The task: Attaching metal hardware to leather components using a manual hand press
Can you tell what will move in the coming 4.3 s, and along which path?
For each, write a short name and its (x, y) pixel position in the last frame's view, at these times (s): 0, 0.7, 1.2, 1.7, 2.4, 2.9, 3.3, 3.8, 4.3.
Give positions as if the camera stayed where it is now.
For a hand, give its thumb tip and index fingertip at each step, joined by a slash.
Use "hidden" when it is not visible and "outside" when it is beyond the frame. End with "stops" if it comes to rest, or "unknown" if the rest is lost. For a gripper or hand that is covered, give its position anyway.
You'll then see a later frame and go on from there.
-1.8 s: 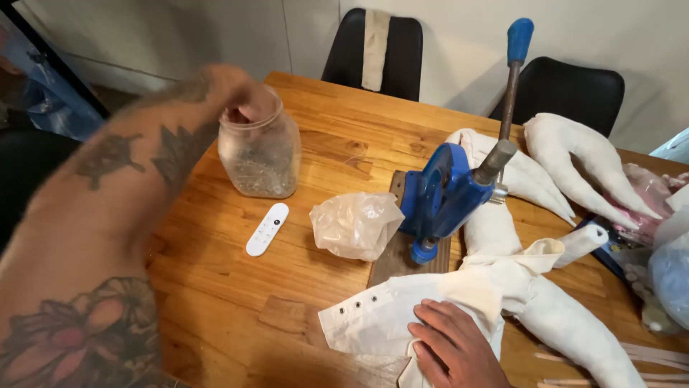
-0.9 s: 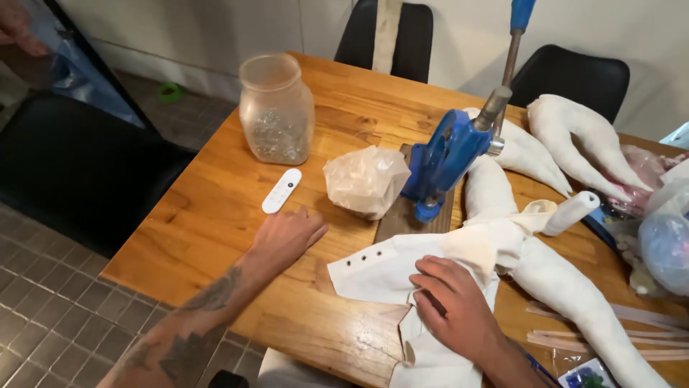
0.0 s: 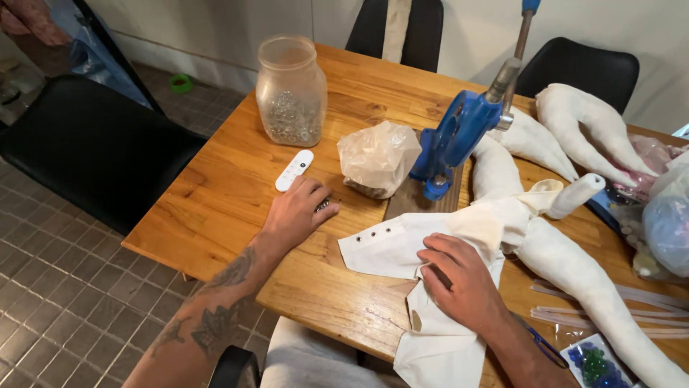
plastic bag of metal eyelets: (378, 160) (393, 141) (395, 114) (388, 116) stops
white fabric garment with eyelets: (420, 262) (420, 262) (420, 262) (414, 263) (420, 283) (426, 279) (433, 259) (451, 248) (451, 246)
left hand: (338, 209)/(327, 195) (393, 171)/(384, 133) (369, 140)/(345, 93) (315, 194)/(316, 191) (390, 218)/(388, 217) (407, 237)/(407, 235) (425, 201)/(423, 198) (443, 170)/(442, 163) (442, 171)/(445, 166)
right hand: (423, 268)/(420, 254) (425, 267)/(422, 252) (425, 269)/(425, 260) (413, 273)/(421, 235) (412, 253)/(403, 241) (418, 233)/(421, 220) (441, 214)/(443, 209) (456, 189)/(456, 189) (460, 189)/(453, 180)

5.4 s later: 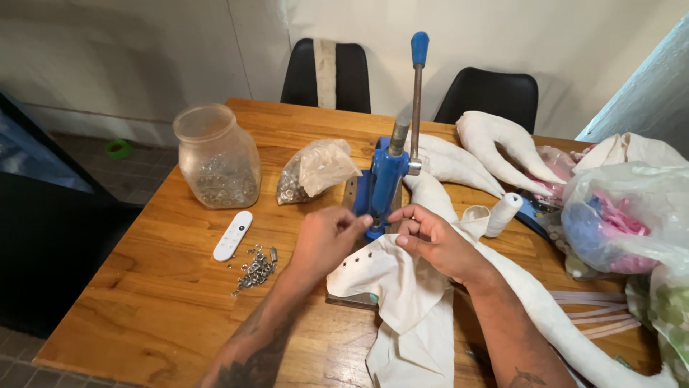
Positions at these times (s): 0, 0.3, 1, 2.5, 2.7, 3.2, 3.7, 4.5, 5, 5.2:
white fabric garment with eyelets: (401, 286) (397, 286) (390, 278) (389, 269) (387, 269) (385, 266) (384, 266) (388, 272) stops
left hand: (370, 219)/(361, 227) (377, 245)/(381, 243) (368, 232)/(372, 232) (368, 218)/(371, 220) (367, 218)/(370, 218) (365, 216)/(372, 216) (367, 228)/(364, 209) (369, 228)/(372, 221) (371, 218)/(371, 207) (373, 219)/(374, 209)
right hand: (398, 240)/(390, 218) (394, 241)/(386, 221) (385, 233)/(383, 232) (385, 218)/(386, 219) (386, 219)/(387, 220) (384, 218)/(387, 220) (390, 216)/(393, 214) (384, 225)/(387, 221) (386, 218)/(388, 218) (382, 228)/(385, 225)

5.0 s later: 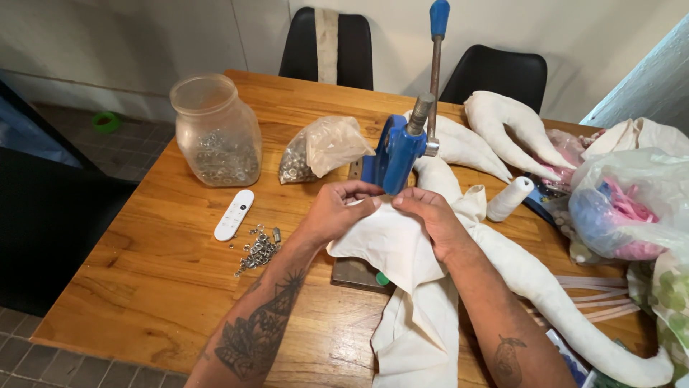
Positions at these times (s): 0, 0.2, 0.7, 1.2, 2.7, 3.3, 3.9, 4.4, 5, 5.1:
hand press lever with blue grip: (436, 59) (436, 59) (436, 59) (436, 59) (436, 59) (436, 59) (436, 59) (436, 59) (467, 67) (467, 79)
left hand: (381, 202)/(380, 190) (382, 203)/(383, 192) (377, 206)/(378, 196) (377, 201)/(378, 199) (381, 200)/(381, 196) (384, 199)/(386, 190) (389, 209)/(387, 197) stops
right hand: (394, 201)/(395, 202) (390, 212)/(392, 209) (388, 209)/(393, 206) (396, 200)/(396, 202) (391, 200)/(394, 198) (389, 203)/(391, 199) (390, 205)/(393, 200) (461, 44)/(453, 46) outside outside

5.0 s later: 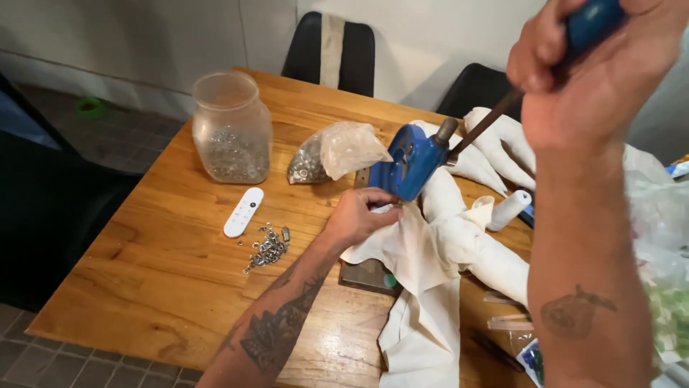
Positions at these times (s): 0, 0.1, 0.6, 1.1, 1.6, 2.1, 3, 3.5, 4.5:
white fabric garment with eyelets: (411, 253) (411, 254) (412, 255) (412, 257) (407, 265) (415, 286) (408, 275) (397, 276) (405, 263)
hand press lever with blue grip: (522, 92) (523, 102) (522, 115) (478, 91) (458, 79) stops
left hand: (403, 212)/(398, 204) (403, 214)/(400, 204) (399, 216)/(394, 208) (395, 210)/(392, 208) (396, 223)/(396, 211) (400, 244)/(403, 238) (392, 225)/(391, 227) (386, 223)/(389, 219) (397, 208)/(393, 201)
right hand: outside/(578, 23) outside/(580, 28) (623, 21)/(574, 55) unknown

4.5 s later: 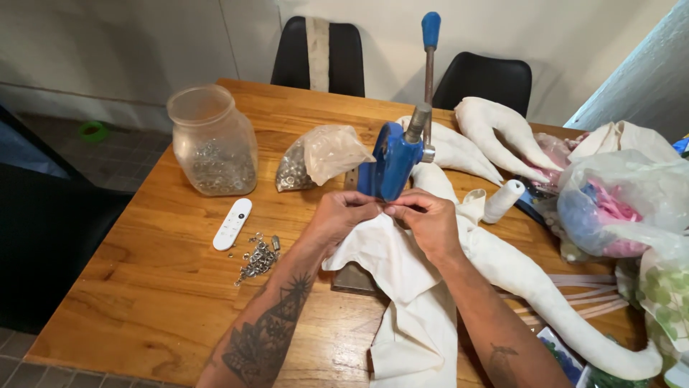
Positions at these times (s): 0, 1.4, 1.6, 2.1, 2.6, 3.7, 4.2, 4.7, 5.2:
white fabric garment with eyelets: (394, 264) (393, 262) (391, 265) (404, 299) (418, 305) (399, 300) (400, 290) (400, 282) (403, 274)
left hand: (381, 208)/(379, 201) (381, 208)/(379, 201) (376, 215)/(377, 202) (400, 259)/(390, 218) (404, 262)/(404, 240) (374, 262)/(375, 254) (370, 242)/(377, 233) (376, 232)/(380, 215) (380, 225)/(379, 208)
right hand: (385, 209)/(390, 199) (395, 203)/(394, 202) (400, 207)/(398, 204) (407, 228)/(400, 222) (411, 241)/(407, 241) (384, 205)/(394, 208) (385, 204)/(393, 205) (385, 232)/(387, 229) (391, 223)/(392, 221)

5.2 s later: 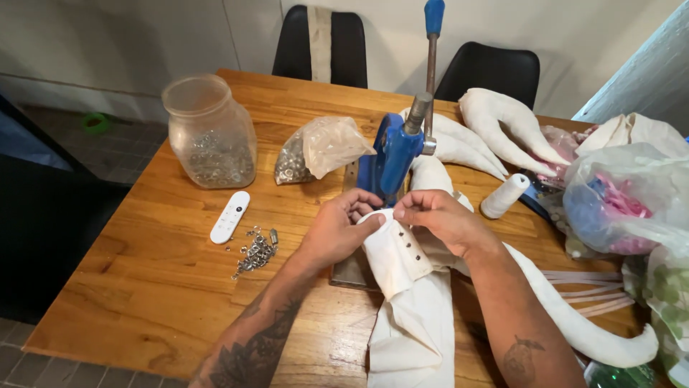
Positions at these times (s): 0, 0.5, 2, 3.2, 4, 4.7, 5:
hand press lever with blue grip: (432, 59) (432, 59) (432, 59) (432, 59) (482, 83) (484, 139) (477, 187)
left hand: (381, 219)/(380, 202) (375, 198)/(378, 195) (378, 201)/(379, 199) (385, 208)/(384, 201) (383, 210)/(384, 202) (385, 218)/(380, 201) (385, 216)/(380, 201)
right hand: (392, 217)/(394, 215) (396, 198)/(398, 201) (387, 200)/(392, 203) (451, 6)/(440, 22) outside (574, 120)/(497, 132) (552, 222)/(485, 202)

